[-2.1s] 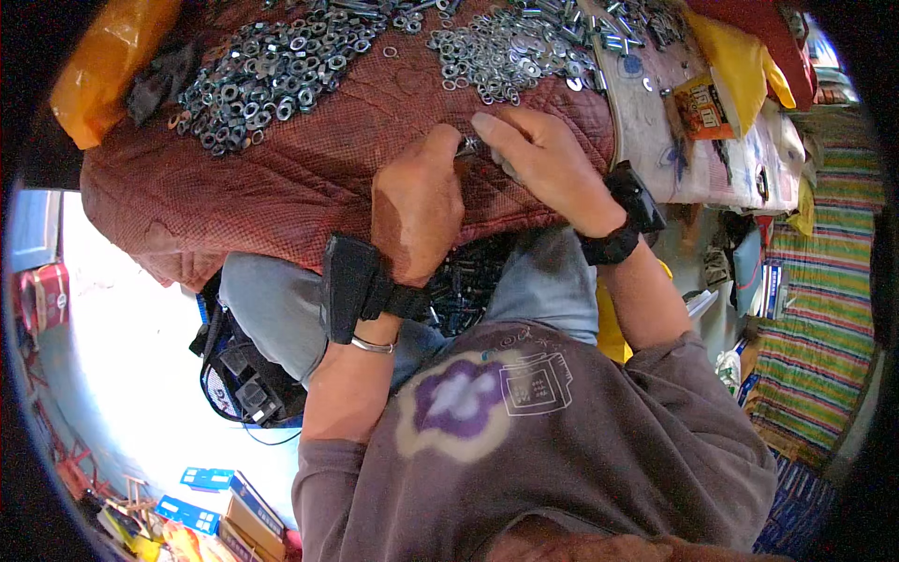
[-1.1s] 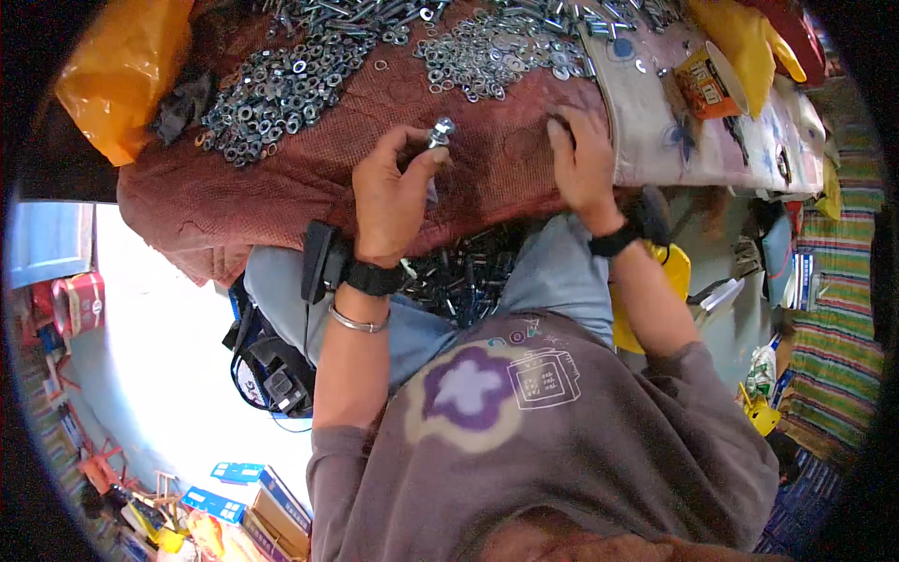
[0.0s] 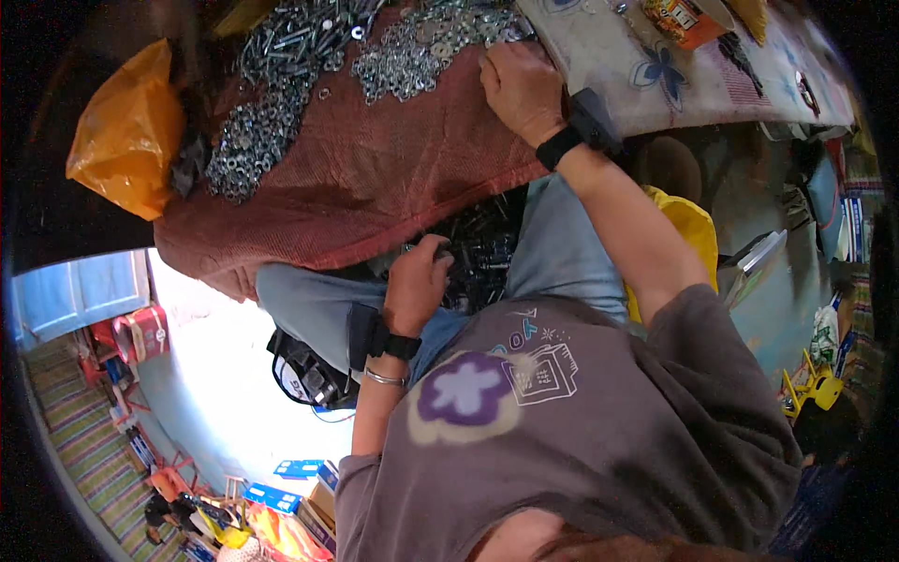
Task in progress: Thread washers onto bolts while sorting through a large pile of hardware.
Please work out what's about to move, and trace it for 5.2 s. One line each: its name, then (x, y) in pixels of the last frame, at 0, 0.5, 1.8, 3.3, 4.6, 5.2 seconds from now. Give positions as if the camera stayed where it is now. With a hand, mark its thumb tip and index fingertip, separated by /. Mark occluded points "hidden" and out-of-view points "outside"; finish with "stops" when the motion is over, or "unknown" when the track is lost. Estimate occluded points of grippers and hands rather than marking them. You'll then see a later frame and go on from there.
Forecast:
left hand: (446, 260)/(441, 242) (424, 161)/(422, 143) (396, 92)/(394, 68) (363, 2)/(364, 1) (341, 2)/outside (365, 0)/outside
right hand: (484, 60)/(494, 60) (489, 66)/(496, 66) (457, 8)/outside (380, 8)/(382, 2) outside (395, 4)/outside

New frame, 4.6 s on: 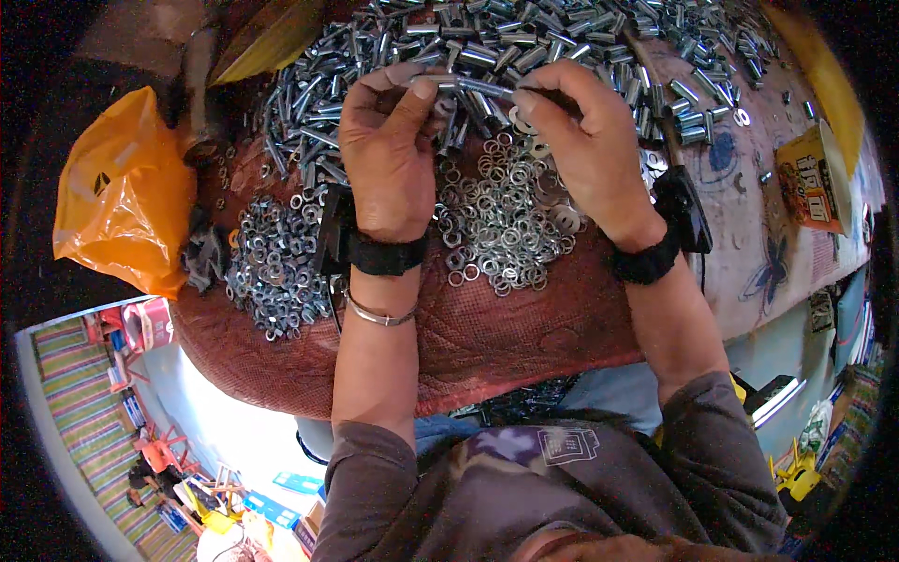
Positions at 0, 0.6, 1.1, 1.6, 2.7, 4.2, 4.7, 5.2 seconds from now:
bunch of sleeved steel bolts: (466, 86) (479, 99) (453, 93) (441, 96) (415, 94) (409, 94) (398, 94) (393, 84)
steel bolt: hidden hidden hidden hidden hidden (492, 63) (481, 79) hidden
left hand: (425, 84)/(410, 73) (465, 90)/(450, 77) (471, 97)/(476, 94) (440, 87)/(462, 92) (460, 88)/(450, 87) (434, 88)/(435, 86) (433, 84)/(435, 85) (377, 73)/(408, 82)
right hand: (524, 104)/(530, 96) (512, 112)/(526, 100) (488, 110)/(507, 117) (546, 73)/(540, 88) (479, 109)/(485, 98) (512, 47)/(512, 22) (484, 85)/(495, 89) (509, 66)/(511, 69)

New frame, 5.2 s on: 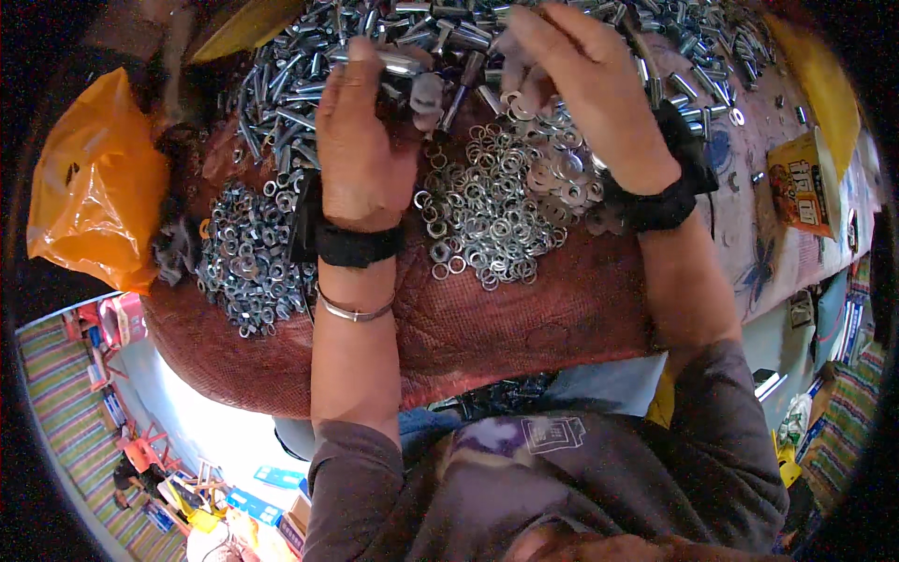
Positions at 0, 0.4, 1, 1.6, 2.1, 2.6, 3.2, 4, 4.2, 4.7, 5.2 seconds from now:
bunch of sleeved steel bolts: (382, 59) (360, 83) (370, 66) (417, 76) (386, 76) (402, 72) (398, 72) (377, 78) (380, 79) (363, 79) (365, 82)
steel bolt: hidden hidden hidden (509, 77) (500, 60) (500, 100) (488, 72) (469, 77) hidden hidden hidden
short metal sleeve: hidden hidden hidden hidden (444, 79) (462, 63) (449, 75) (452, 77) (451, 81) hidden hidden
left hand: (365, 46)/(398, 57) (344, 56)/(366, 63) (400, 58)/(399, 62) (464, 75)/(453, 67) (418, 61)/(417, 66) (444, 72)/(435, 66) (429, 69)/(429, 60) (431, 69)/(421, 69) (428, 67)/(419, 65) (380, 55)/(399, 60) (365, 55)/(387, 63)
right hand: (509, 45)/(510, 49) (483, 116)/(459, 101) (521, 51)/(520, 36) (483, 104)/(489, 78) (525, 22)/(513, 20) (493, 68)/(492, 64) (519, 43)/(507, 32) (464, 86)/(488, 102) (465, 94)/(492, 123) (466, 77)/(483, 86) (488, 106)/(485, 97)

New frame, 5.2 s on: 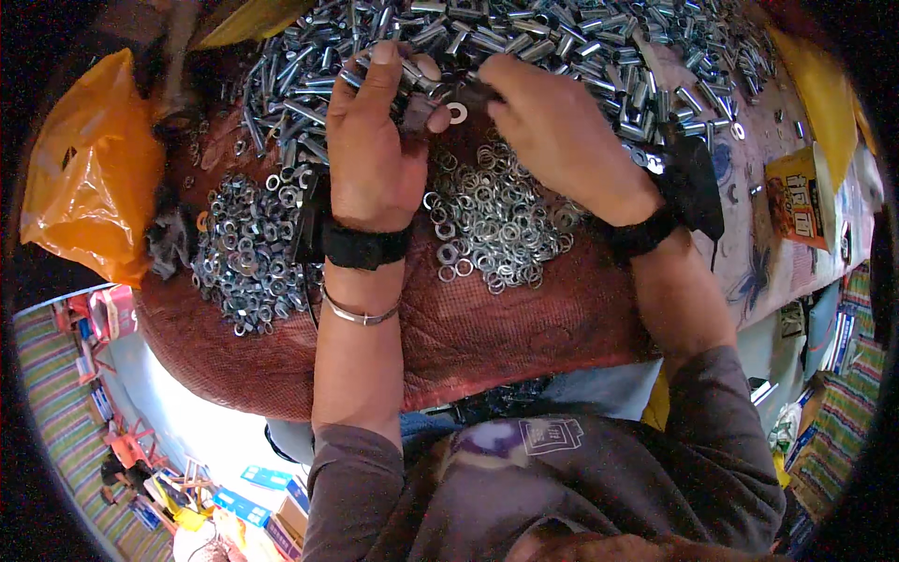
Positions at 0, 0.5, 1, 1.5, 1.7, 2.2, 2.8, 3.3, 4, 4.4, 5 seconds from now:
bunch of sleeved steel bolts: (379, 76) (406, 74) (390, 70) (392, 77) (420, 73) (417, 73) (398, 73) (383, 75) (404, 74) (374, 80) (388, 70)
steel bolt: hidden hidden hidden hidden (507, 76) (517, 48) (509, 57) (492, 68) hidden hidden hidden
short metal sleeve: hidden hidden hidden hidden (488, 90) (486, 89) (468, 70) (454, 66) (472, 79) hidden hidden
left hand: (381, 48)/(403, 58) (425, 57)/(441, 64) (417, 57)/(424, 59) (441, 67)/(429, 73) (470, 69)/(457, 62) (465, 66)/(459, 62) (436, 62)/(455, 71) (422, 61)/(427, 67) (447, 63)/(449, 65) (387, 54)/(403, 58) (434, 65)/(424, 61)
right hand: (499, 108)/(496, 99) (472, 114)/(495, 94) (544, 53)/(556, 45) (527, 85)/(529, 70) (506, 105)/(517, 93) (514, 79)/(519, 64) (539, 47)/(527, 32) (505, 77)/(507, 74) (471, 109)/(506, 118) (526, 42)/(533, 54) (471, 75)/(488, 70)

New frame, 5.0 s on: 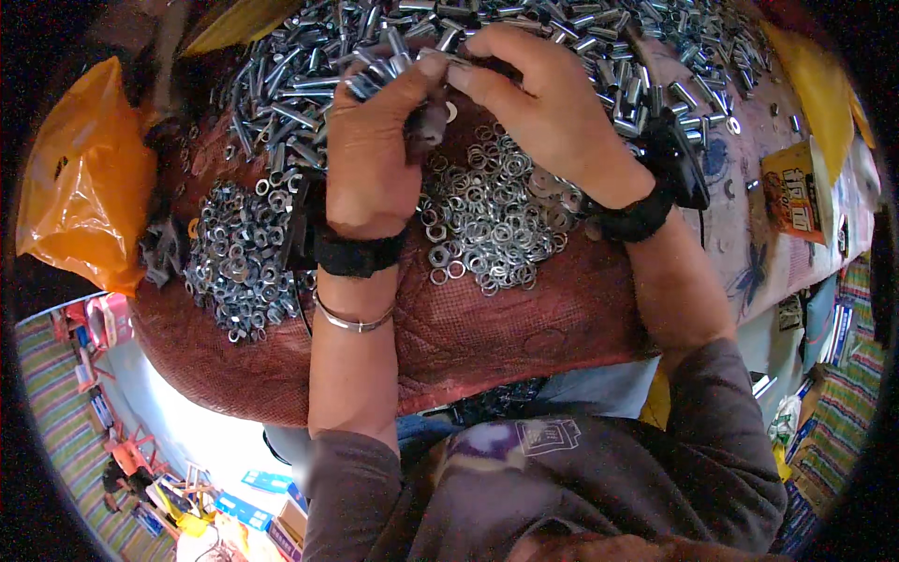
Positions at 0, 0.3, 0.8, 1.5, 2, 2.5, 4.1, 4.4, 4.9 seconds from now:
bunch of sleeved steel bolts: (377, 70) (376, 71) (359, 72) (356, 70) (363, 71) (376, 69) (395, 100) (395, 100) (388, 98)
steel bolt: hidden hidden hidden (518, 36) (488, 48) (472, 88) hidden hidden hidden
short metal sleeve: (452, 60) (449, 62) (433, 51) (426, 49) (446, 53) (452, 75) hidden hidden hidden
left hand: (423, 63)/(413, 60) (431, 62)/(421, 64) (406, 53)/(404, 61) (396, 59)/(405, 64) (409, 59)/(411, 56) (422, 63)/(426, 64) (385, 66)/(386, 57) (383, 68)/(398, 58) (385, 65)/(402, 60)
right hand: (461, 73)/(479, 68) (451, 81)/(471, 86) (482, 101)/(471, 87) (572, 17)/(558, 14) (522, 49)/(519, 44) (476, 105)/(486, 76) (478, 108)/(460, 85) (491, 90)/(488, 69) (508, 75)/(512, 63)

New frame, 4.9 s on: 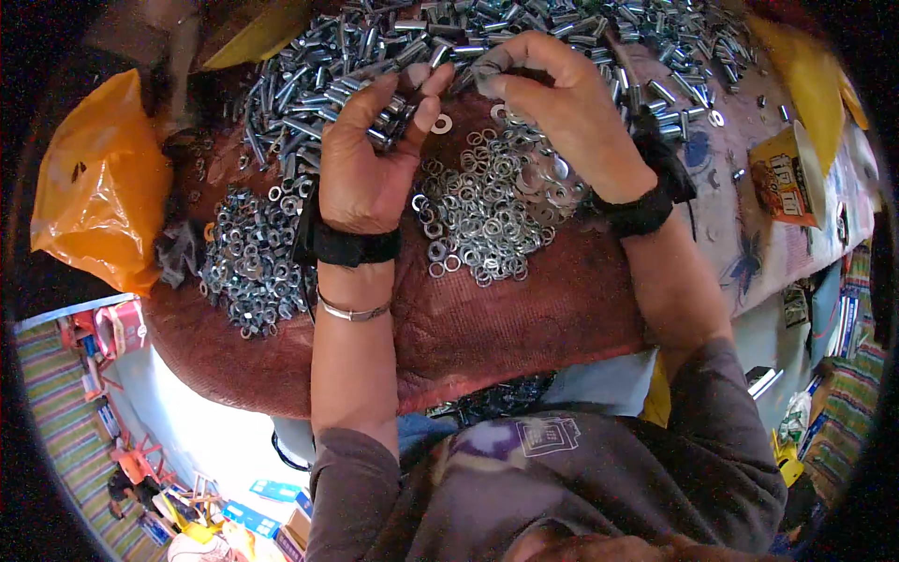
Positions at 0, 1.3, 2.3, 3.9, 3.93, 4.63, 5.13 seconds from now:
bunch of sleeved steel bolts: (385, 112) (342, 315) (356, 325) (368, 327) (369, 327) (351, 315) (364, 316)
left hand: (381, 83)/(396, 78) (386, 309)/(377, 308) (408, 330)/(391, 327) (417, 339)/(405, 326) (419, 341)/(406, 328) (401, 320)/(383, 307) (412, 324)/(392, 311)
right hand: (491, 87)/(495, 76) (457, 331)/(444, 305) (448, 343)/(438, 325) (460, 335)/(444, 332) (459, 334)/(443, 330) (471, 316)/(479, 296) (463, 312)/(451, 299)

